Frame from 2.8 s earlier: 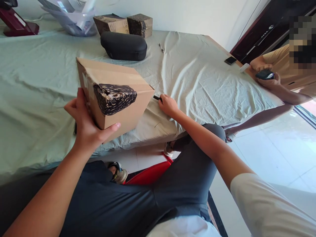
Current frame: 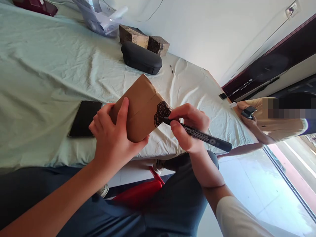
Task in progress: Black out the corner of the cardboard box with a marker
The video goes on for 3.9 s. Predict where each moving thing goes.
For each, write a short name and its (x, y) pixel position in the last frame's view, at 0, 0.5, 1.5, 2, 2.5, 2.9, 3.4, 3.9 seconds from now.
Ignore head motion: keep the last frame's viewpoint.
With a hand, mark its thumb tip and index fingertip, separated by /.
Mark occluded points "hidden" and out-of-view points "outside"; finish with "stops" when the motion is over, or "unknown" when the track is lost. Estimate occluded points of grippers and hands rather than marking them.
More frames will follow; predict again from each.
cardboard box with blackened corner: (140, 109) (141, 109) (136, 104) (135, 104) (138, 105) (137, 105) (134, 102) (118, 107)
black marker: (197, 134) (196, 139) (177, 138) (173, 139) (185, 144) (190, 140) (194, 127) (178, 122)
left hand: (143, 136)/(128, 99) (142, 136)/(127, 100) (138, 132)/(119, 96) (139, 132)/(117, 93) (138, 133)/(122, 96) (139, 132)/(126, 95) (131, 129)/(107, 90) (123, 134)/(109, 112)
right hand: (172, 123)/(171, 126) (170, 125)/(169, 128) (164, 131)/(161, 133) (160, 133)/(158, 133) (166, 127)/(165, 132) (167, 130)/(170, 137) (176, 117)/(174, 120) (175, 119)/(175, 113)

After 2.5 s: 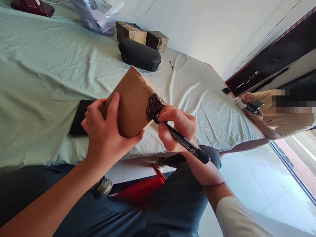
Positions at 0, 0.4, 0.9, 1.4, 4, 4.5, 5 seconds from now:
cardboard box with blackened corner: (134, 102) (133, 101) (131, 99) (116, 105) hidden (144, 111) (144, 111)
black marker: (181, 140) (186, 136) (195, 123) (181, 119) (183, 116) stops
black smartphone: (82, 118) (82, 118) (82, 118) (82, 118) (79, 103) (90, 131) (97, 129)
left hand: (137, 130)/(117, 93) (138, 129)/(120, 91) (130, 126)/(102, 88) (122, 132)/(108, 110) (91, 110)/(54, 92) (122, 151)/(79, 99) (124, 144)/(87, 97)
right hand: (162, 122)/(160, 128) (163, 126)/(166, 133) (174, 113)/(173, 116) (174, 115)/(174, 109) unknown

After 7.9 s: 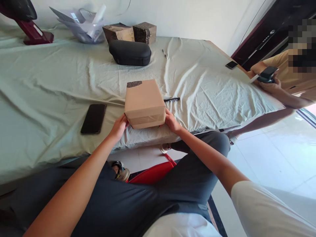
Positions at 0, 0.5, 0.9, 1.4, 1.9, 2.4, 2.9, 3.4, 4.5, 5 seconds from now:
left hand: (129, 115)/(127, 123) (128, 116)/(129, 123) (128, 115)/(128, 123) (128, 116)/(129, 122) (129, 117)/(130, 122) (127, 118)/(129, 121) (127, 116)/(130, 119) (130, 114)/(133, 117) (130, 114)/(131, 115) (112, 100)/(124, 105)

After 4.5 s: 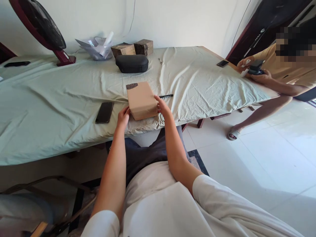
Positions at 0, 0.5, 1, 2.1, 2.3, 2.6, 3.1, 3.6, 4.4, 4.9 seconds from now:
cardboard box with blackened corner: (142, 100) (138, 94) (135, 91) (149, 82) (145, 82) (139, 80) (143, 78) (138, 79) (147, 81) (150, 89)
left hand: (131, 106)/(133, 108) (117, 92)/(126, 99) (120, 105)/(124, 99) (138, 98)/(135, 88) (136, 101)/(128, 89) (131, 103)/(138, 99) (133, 103)/(139, 101) (127, 101)/(130, 96) (136, 102)/(134, 86) (135, 105)/(129, 94)
right hand: (154, 95)/(152, 99) (149, 85)/(147, 91) (150, 91)/(147, 87) (165, 92)/(153, 92) unknown

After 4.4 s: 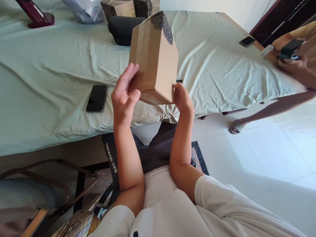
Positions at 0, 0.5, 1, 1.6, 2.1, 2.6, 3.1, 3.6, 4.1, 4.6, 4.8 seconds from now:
cardboard box with blackened corner: (154, 59) (157, 72) (147, 79) (142, 77) (145, 86) (136, 91) (136, 93) (134, 92) (136, 92) stops
black marker: (180, 81) (180, 81) (180, 81) (180, 81) (180, 81) (173, 84) (173, 90) (180, 88) (173, 59) (152, 68) (154, 69)
left hand: (138, 92)/(135, 66) (136, 95)/(128, 77) (136, 97)/(126, 77) (131, 93)/(126, 73) (140, 106)/(118, 63) (129, 99)/(107, 70) (128, 99)/(106, 72) (124, 95)/(102, 72) (128, 97)/(108, 77) (131, 97)/(113, 76) (130, 97)/(113, 77)
right hand: (172, 81)/(165, 84) (166, 83)/(168, 70) (167, 97)/(160, 70) (168, 98)/(159, 68) (172, 79)/(155, 76) (167, 87)/(164, 83) (164, 87)/(163, 86) (175, 87)/(168, 86) (160, 39)/(147, 43) (133, 56)/(132, 59) (131, 48)/(135, 67)

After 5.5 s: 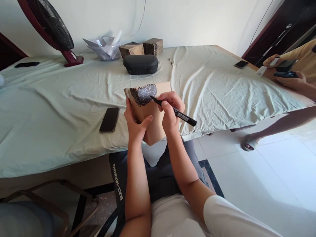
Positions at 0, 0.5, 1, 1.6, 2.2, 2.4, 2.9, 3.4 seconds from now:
cardboard box with blackened corner: (141, 109) (137, 103) (140, 106) (141, 106) (134, 108) stops
black marker: (173, 111) (176, 127) (175, 123) (179, 123) (189, 104) (181, 110) (176, 112) (173, 109)
right hand: (161, 102)/(156, 101) (160, 115)/(158, 114) (159, 112)/(162, 110) (162, 115)/(166, 117) (186, 101)/(182, 96) (180, 108)/(179, 102) (178, 115)/(175, 111) (175, 111)/(172, 107)

